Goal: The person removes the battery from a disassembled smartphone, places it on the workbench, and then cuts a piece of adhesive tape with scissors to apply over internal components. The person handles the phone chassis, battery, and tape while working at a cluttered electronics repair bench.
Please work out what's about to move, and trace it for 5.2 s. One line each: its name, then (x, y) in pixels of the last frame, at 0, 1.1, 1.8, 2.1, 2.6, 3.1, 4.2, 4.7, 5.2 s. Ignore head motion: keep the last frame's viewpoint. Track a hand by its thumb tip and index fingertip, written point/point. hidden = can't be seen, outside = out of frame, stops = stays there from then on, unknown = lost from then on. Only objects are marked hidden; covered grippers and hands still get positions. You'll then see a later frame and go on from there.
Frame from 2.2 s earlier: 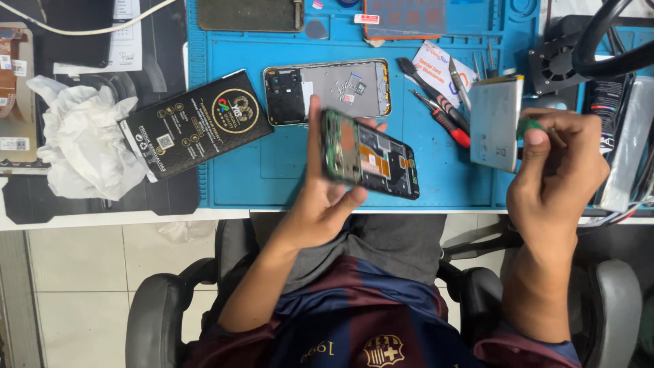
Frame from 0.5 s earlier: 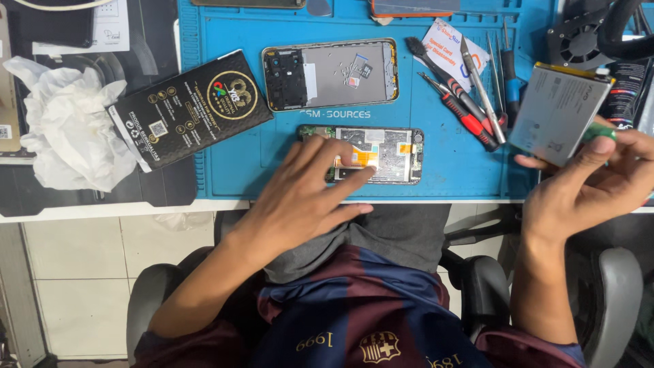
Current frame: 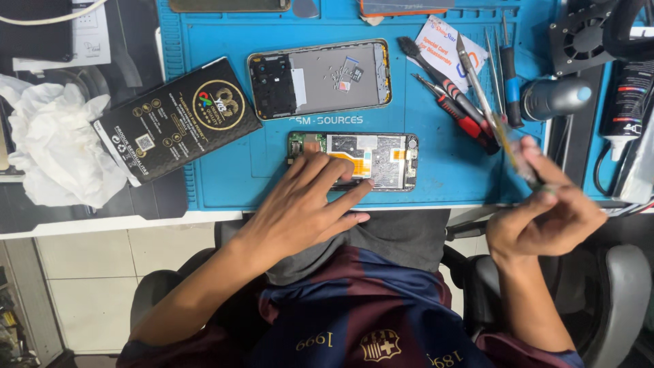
opened smartphone chassis: (353, 162) (353, 162) (353, 162) (351, 148) (351, 150) (351, 152) (353, 160) stops
silver phone battery: (514, 153) (467, 168) (460, 173) (472, 180) (465, 177) (462, 167) stops
left hand: (362, 223)/(364, 186) (376, 225)/(381, 166) (375, 217)/(381, 161) (379, 206)/(377, 149) (376, 206)/(365, 132) (358, 195)/(345, 121) unknown
right hand: (548, 190)/(558, 189) (498, 188)/(506, 188) (488, 184)/(495, 192) (506, 188)/(516, 194) (490, 187)/(497, 193) (481, 181)/(482, 184) outside outside outside

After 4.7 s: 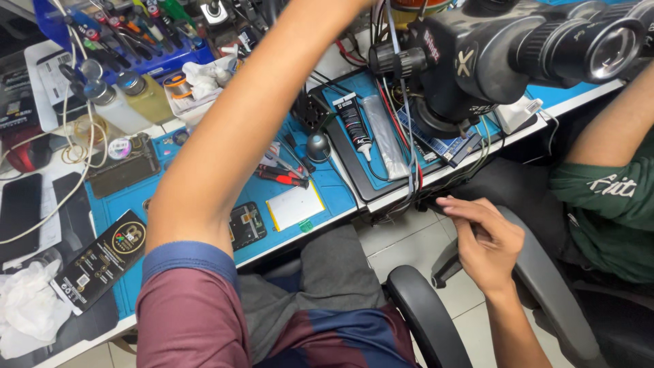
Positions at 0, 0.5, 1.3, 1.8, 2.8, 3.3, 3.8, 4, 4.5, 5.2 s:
roll of white tape: hidden (340, 23) (97, 283) (84, 294) (102, 270) (92, 280) (85, 273) (86, 279) (93, 260) (85, 255)
black-handled scissors: hidden hidden hidden hidden hidden hidden hidden hidden (200, 170) (206, 201)
right hand: (451, 210)/(448, 207) (381, 185)/(391, 170) (128, 315)/(124, 300) (185, 236)/(176, 225) (210, 145)/(211, 135) unknown

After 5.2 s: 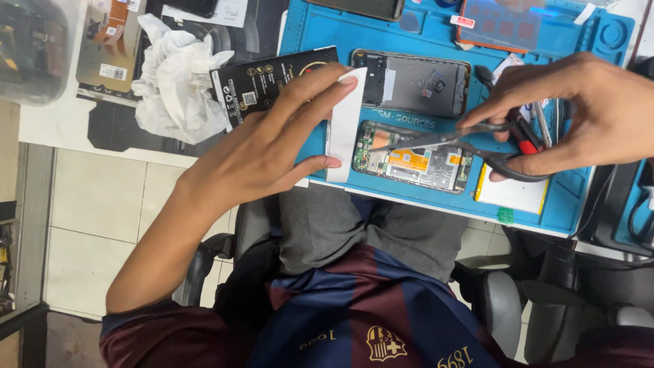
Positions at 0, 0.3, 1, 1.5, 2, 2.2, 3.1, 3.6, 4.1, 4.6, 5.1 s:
black-handled scissors: (465, 141) (434, 141) (423, 141) (423, 139) (424, 140) (424, 140) (425, 140) stops
right hand: (511, 170)/(468, 130) (478, 168)/(443, 136) (462, 168)/(428, 136) (461, 165)/(431, 135) (462, 168)/(430, 136) (462, 167)/(430, 136) (464, 167)/(433, 136) stops

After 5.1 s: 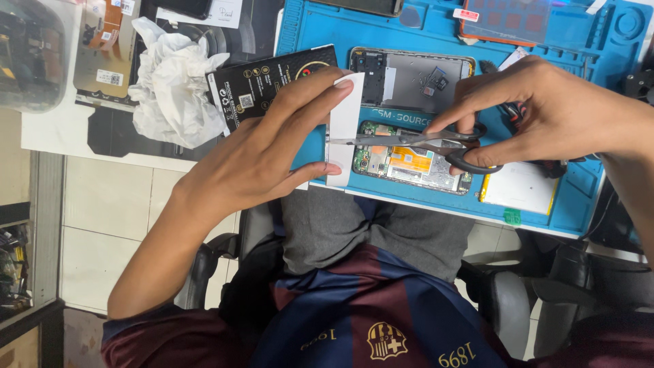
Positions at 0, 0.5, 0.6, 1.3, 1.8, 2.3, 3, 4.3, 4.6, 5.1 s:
roll of white tape: (342, 132) (342, 132) (342, 134) (344, 165) (363, 176) (320, 157) (294, 133) stops
black-handled scissors: (429, 143) (431, 143) (430, 145) (450, 109) (532, 85) (489, 94) (464, 96) (640, 122) (475, 201) (451, 223)
cut piece of white tape: hidden hidden hidden (348, 133) (413, 130) (436, 145) (425, 141) (455, 146) (466, 131) (465, 151)
left hand: (336, 178)/(341, 88) (333, 180)/(341, 92) (333, 180)/(339, 94) (346, 213)/(333, 140) (359, 222)/(397, 183) (318, 205)/(356, 171) (336, 166)/(361, 132) (430, 153)/(430, 146) (444, 149)/(447, 142) (446, 173)/(449, 158)
right hand: (470, 169)/(436, 137) (467, 165)/(436, 139) (466, 165)/(434, 138) (385, 160)/(412, 115) (444, 133)/(477, 96) (462, 147)/(475, 116) (444, 143)/(456, 114) (558, 147)/(572, 129) (443, 254)/(448, 196) (410, 259)/(432, 205)

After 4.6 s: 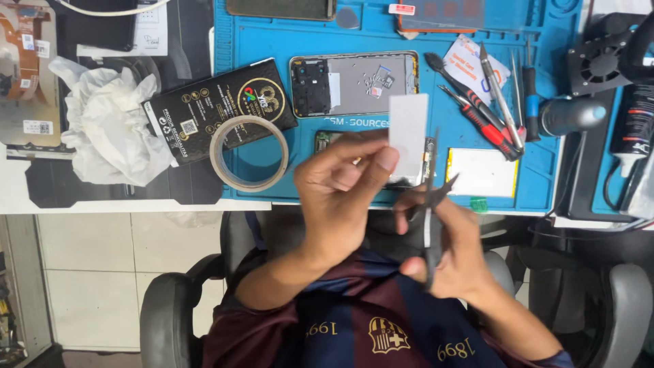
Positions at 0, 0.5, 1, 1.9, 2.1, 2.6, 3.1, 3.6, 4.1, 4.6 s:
black-handled scissors: (429, 204) (411, 228) (411, 223) (421, 219) (420, 216) (423, 207) (419, 220) (418, 226) (398, 227) (420, 264)
cut piece of white tape: (408, 138) (410, 157) (420, 160) (432, 162) (431, 161) (431, 159) (426, 162) (427, 175) (406, 178) (391, 168)
left hand: (389, 159)/(391, 151) (395, 182)/(397, 166) (404, 183)/(400, 167) (412, 185)/(409, 169) (411, 182)/(407, 168) (410, 183)/(407, 166) (404, 189)/(403, 172) (399, 196)/(392, 149) (393, 175)/(398, 169) (383, 164)/(377, 151)
right hand: (402, 266)/(405, 200) (375, 271)/(392, 210) (376, 258)/(396, 198) (385, 259)/(408, 200) (385, 257)/(406, 202) (388, 250)/(409, 206) (378, 255)/(403, 198) (379, 260)/(410, 205) (369, 270)/(389, 210) (399, 317)/(400, 251)

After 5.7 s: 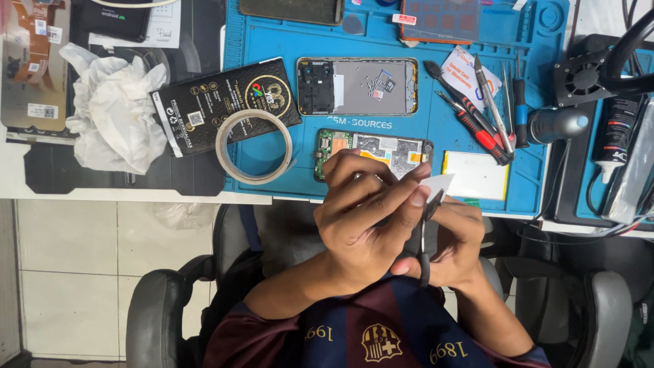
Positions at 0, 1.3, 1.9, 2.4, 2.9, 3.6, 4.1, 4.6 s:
black-handled scissors: (426, 225) (422, 206) (468, 109) (428, 99) (411, 115) (405, 116) (401, 118) (432, 121)
cut piece of white tape: (434, 188) (422, 189) (408, 151) (390, 143) (389, 143) (390, 143) (388, 142) (395, 144)
narrow strip of white tape: hidden (437, 176) (478, 72) (428, 69) (403, 89) (398, 89) (387, 93) (426, 95)
left hand: (427, 193)/(424, 167) (420, 188)/(417, 171) (369, 150)/(418, 140) (375, 144)/(402, 135) (372, 138)/(371, 121) (372, 134)/(367, 121) (368, 144)/(350, 116) (383, 143)/(376, 105)
right hand: (394, 269)/(409, 204) (391, 249)/(410, 202) (442, 148)/(463, 117) (414, 145)/(426, 117) (409, 148)/(418, 120) (416, 150)/(418, 116) (415, 150)/(422, 118) (437, 154)/(446, 122)

